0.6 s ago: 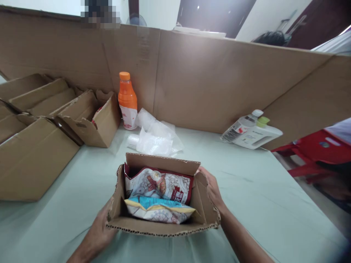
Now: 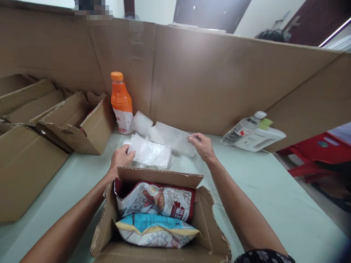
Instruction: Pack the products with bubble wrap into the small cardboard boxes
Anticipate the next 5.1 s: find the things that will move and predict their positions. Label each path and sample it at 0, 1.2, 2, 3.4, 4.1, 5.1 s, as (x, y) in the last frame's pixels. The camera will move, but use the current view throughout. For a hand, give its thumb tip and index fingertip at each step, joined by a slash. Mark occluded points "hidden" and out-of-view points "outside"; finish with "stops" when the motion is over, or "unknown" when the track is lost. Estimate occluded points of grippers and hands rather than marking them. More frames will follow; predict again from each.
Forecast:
small cardboard box with snack bags: (159, 218) (157, 200) (158, 162) (157, 159) stops
clear bubble wrap sheet: (150, 153) outside (130, 223) outside outside (142, 262)
translucent bubble wrap sheet: (173, 138) (186, 157) hidden hidden hidden hidden
left hand: (135, 152)/(133, 149) outside (116, 200)/(117, 196) outside (140, 256)/(142, 220) outside
right hand: (189, 137)/(189, 139) (188, 235)/(182, 207) (181, 193)/(183, 176) outside (145, 252)/(146, 219) outside

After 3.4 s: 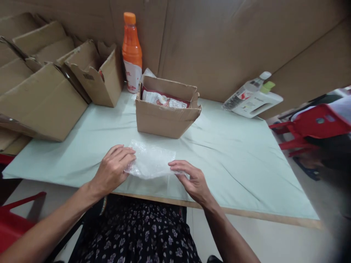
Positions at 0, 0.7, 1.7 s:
clear bubble wrap sheet: (151, 161) (153, 169) (153, 170)
left hand: (126, 165)/(134, 165) (152, 168)/(153, 151) (124, 195)/(140, 180)
right hand: (176, 173)/(168, 173) (155, 167)/(155, 151) (178, 191)/(169, 185)

